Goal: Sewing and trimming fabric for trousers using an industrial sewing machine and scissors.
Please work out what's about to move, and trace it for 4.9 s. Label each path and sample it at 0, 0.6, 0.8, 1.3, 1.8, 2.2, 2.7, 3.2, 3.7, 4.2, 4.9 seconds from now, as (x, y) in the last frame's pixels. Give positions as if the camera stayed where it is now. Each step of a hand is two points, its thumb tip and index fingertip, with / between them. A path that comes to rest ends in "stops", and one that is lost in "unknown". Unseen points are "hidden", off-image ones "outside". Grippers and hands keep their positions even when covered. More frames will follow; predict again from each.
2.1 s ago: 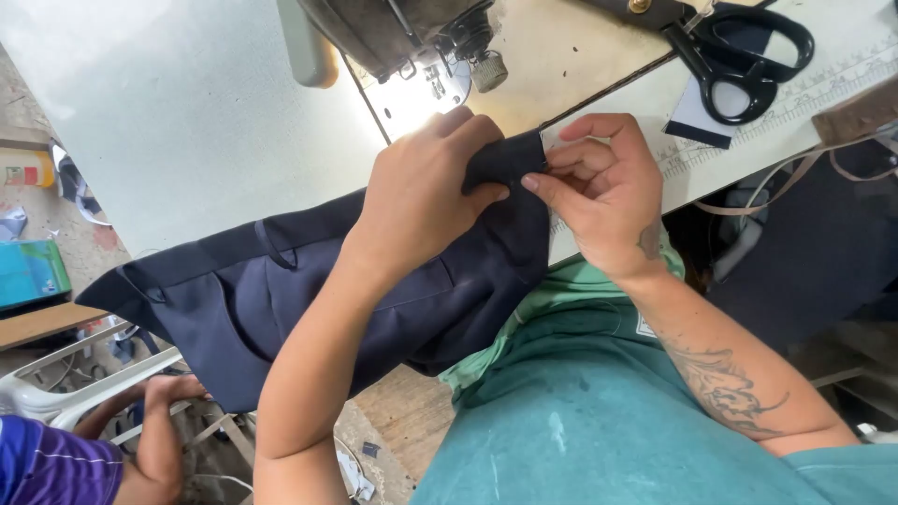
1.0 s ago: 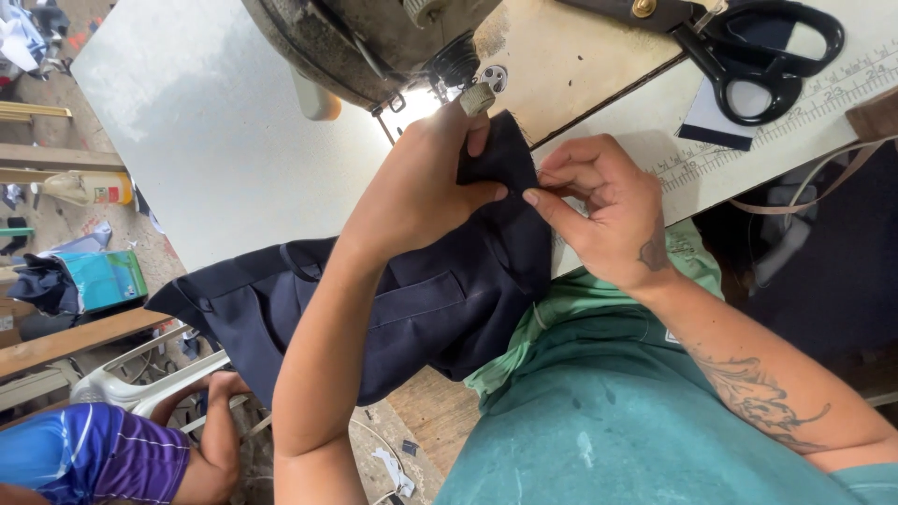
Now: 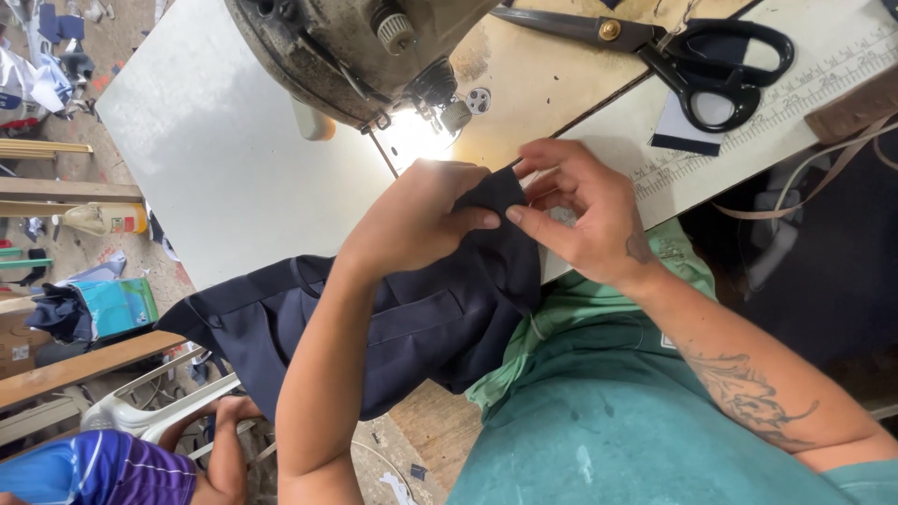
navy blue trousers: (386, 311) (384, 307) (387, 305) (395, 310) (346, 329) (306, 345) (302, 345) (301, 338) (301, 336) (304, 333) (313, 329)
black tailor's scissors: (665, 53) (665, 53) (665, 53) (665, 53) (665, 47) (670, 122) (487, 310) (459, 302) (451, 300) (460, 293) (461, 292)
white and navy fabric scrap: (690, 123) (690, 123) (690, 123) (690, 123) (690, 123) (661, 215) hidden hidden hidden hidden hidden
left hand: (493, 213)/(483, 205) (469, 230)/(470, 191) (485, 228)/(480, 171) (517, 223)/(511, 202) (415, 229)/(368, 223) (381, 233)/(379, 239) (379, 226)/(366, 239) (381, 221)/(361, 237) (387, 220)/(359, 238) (385, 221)/(379, 233) (392, 220)/(370, 235)
right hand: (509, 216)/(527, 151) (511, 192)/(530, 207) (510, 192)/(535, 204) (540, 209)/(543, 217) (698, 98)/(712, 30) (700, 184)/(716, 144) (533, 382)/(531, 341) (497, 363)/(510, 338) (490, 366)/(506, 336) (504, 362)/(514, 332) (500, 357)/(518, 337)

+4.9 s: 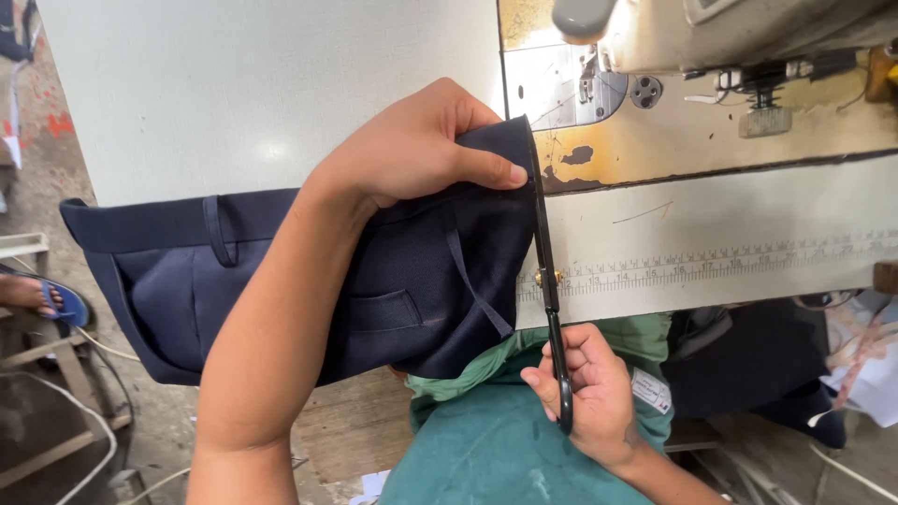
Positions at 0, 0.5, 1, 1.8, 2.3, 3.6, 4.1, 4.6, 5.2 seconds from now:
navy blue trousers: (337, 281) (349, 282) (348, 303) (323, 373) (322, 443) outside outside outside (347, 494)
black tailor's scissors: (551, 302) (550, 294) (710, 296) (856, 153) stops
left hand: (519, 181)/(481, 187) (529, 182)/(493, 191) (617, 232)/(539, 222) (543, 445)/(529, 325) outside/(279, 396) (432, 450)/(390, 395) outside outside outside/(34, 341)
right hand: (527, 375)/(548, 357) (525, 367)/(546, 354) (689, 346)/(696, 341) (458, 339)/(441, 261) (375, 318)/(373, 264) (384, 416)/(375, 396) outside outside outside

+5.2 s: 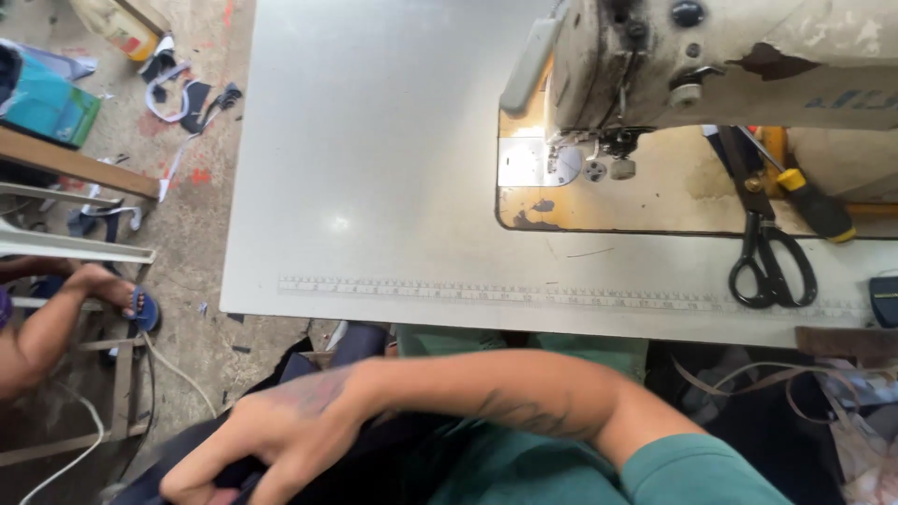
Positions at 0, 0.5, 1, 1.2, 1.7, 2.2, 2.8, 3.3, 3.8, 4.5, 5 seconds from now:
navy blue trousers: (323, 456) (160, 207) (192, 29) (381, 183) (390, 226) (407, 192) stops
black tailor's scissors: (758, 217) (758, 217) (758, 217) (758, 217) (758, 217) (758, 217) (758, 217) (758, 217) (758, 217) (758, 217) (795, 278)
left hand: (109, 274)/(140, 290) (62, 364)/(68, 377) (112, 325)/(123, 314) (235, 274)/(235, 225) (384, 317)/(408, 282) (374, 225)/(380, 224) (429, 195)/(407, 173) (475, 209)/(466, 212) (516, 273)/(517, 231) (498, 272)/(498, 219) (512, 248)/(508, 260)

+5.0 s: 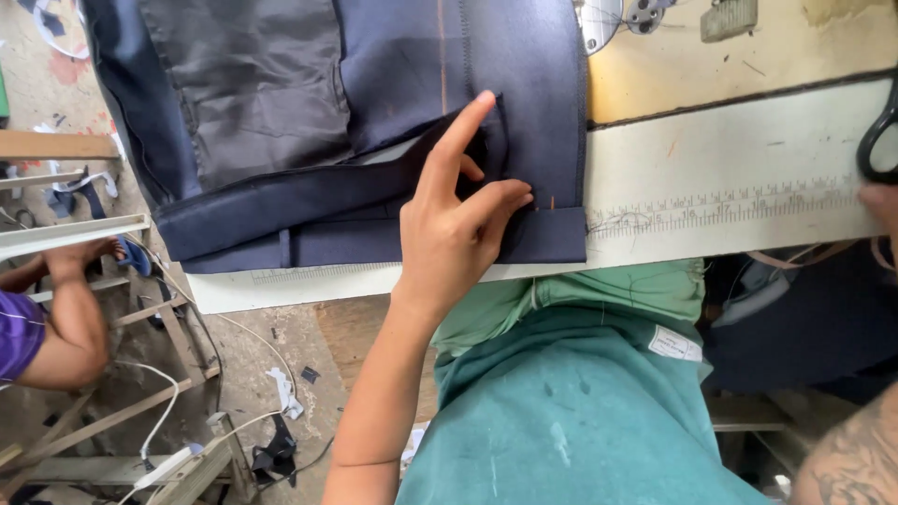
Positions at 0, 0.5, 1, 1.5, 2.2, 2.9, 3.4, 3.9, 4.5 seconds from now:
navy blue trousers: (344, 126) (333, 146) (326, 159) (326, 174) (344, 165) (362, 156) (377, 188) (342, 187) (349, 210)
black tailor's scissors: outside outside (603, 324) (591, 317) (635, 302) (897, 137) (819, 169) stops
left hand: (519, 178)/(516, 198) (486, 195)/(487, 202) (462, 200)/(464, 214) (460, 205)/(465, 217) unknown

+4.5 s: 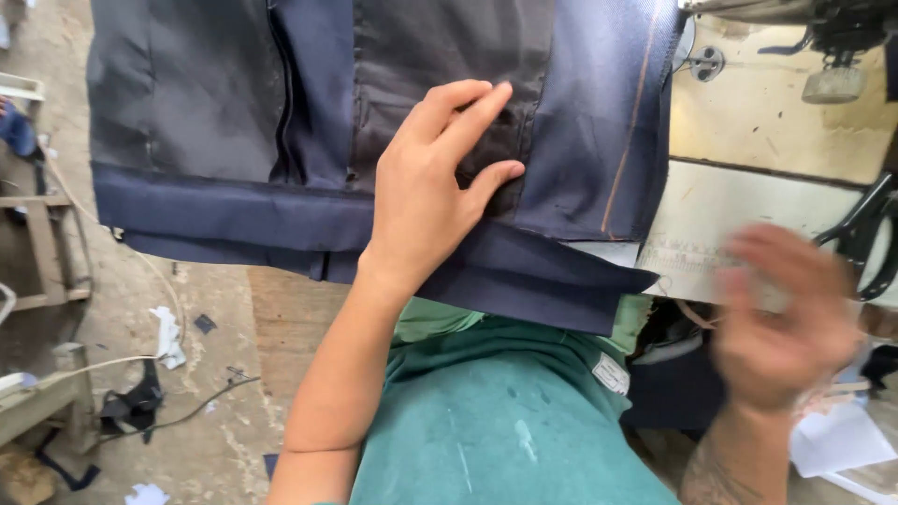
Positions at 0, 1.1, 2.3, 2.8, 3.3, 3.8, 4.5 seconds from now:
navy blue trousers: (379, 147) (357, 153) (365, 155) (366, 150) (381, 137) (383, 138) (393, 133)
black tailor's scissors: (867, 224) (585, 327) (570, 308) (563, 298) (567, 291) (563, 288) (668, 316)
left hand: (517, 160)/(504, 91) (479, 132)/(472, 141) (480, 138)/(476, 153) (480, 132)/(473, 153) (483, 118)/(482, 132) (481, 118)/(481, 129) (506, 228)/(515, 153)
right hand: (738, 253)/(737, 246) (626, 408)/(608, 318) (604, 380)/(583, 302) (584, 368)/(570, 292) (594, 360)/(568, 287) (591, 357)/(569, 283) (672, 402)/(679, 319)

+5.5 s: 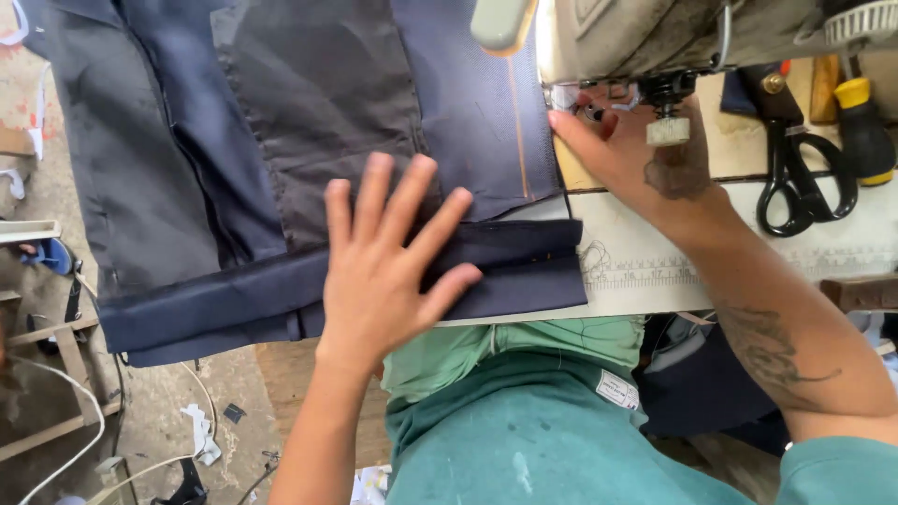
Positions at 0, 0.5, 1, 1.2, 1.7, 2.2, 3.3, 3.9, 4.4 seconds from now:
navy blue trousers: (323, 168) (300, 162) (305, 170) (306, 175) (317, 193) (328, 202) (350, 197) (363, 202) (364, 199)
left hand: (480, 270)/(464, 193) (477, 271)/(459, 255) (439, 262)/(429, 293) (460, 268)/(480, 292) (466, 242)/(446, 233) (493, 281)/(503, 268) (512, 303)/(510, 312) (509, 304)/(543, 292) (527, 310)/(540, 295)
right hand: (558, 121)/(581, 128) (665, 74)/(641, 91) (675, 64)/(635, 79) (623, 101)/(650, 92) (536, 277)/(545, 262) (543, 287)/(548, 298) (573, 276)/(548, 280) (558, 273)/(582, 279) (556, 277)/(572, 267)

